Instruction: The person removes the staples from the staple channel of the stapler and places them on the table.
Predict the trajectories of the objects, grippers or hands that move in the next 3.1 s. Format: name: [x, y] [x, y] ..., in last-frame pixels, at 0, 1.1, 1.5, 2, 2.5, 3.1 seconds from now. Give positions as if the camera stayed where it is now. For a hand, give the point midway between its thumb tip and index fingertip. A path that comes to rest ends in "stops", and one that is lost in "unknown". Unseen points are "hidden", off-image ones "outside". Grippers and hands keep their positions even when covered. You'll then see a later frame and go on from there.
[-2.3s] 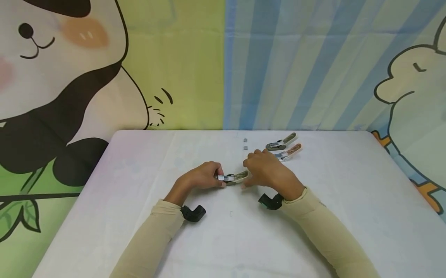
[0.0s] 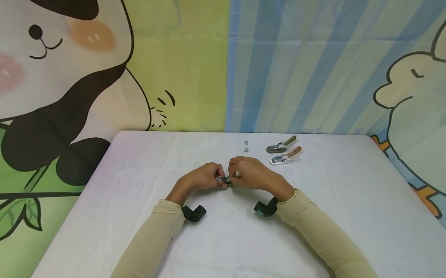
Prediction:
white and olive-green mini stapler: [226, 180] [234, 179] [235, 179] [234, 180] [234, 179] [240, 183]
right hand: [231, 180] [247, 157] [249, 159] [251, 156] [240, 178] [248, 183]

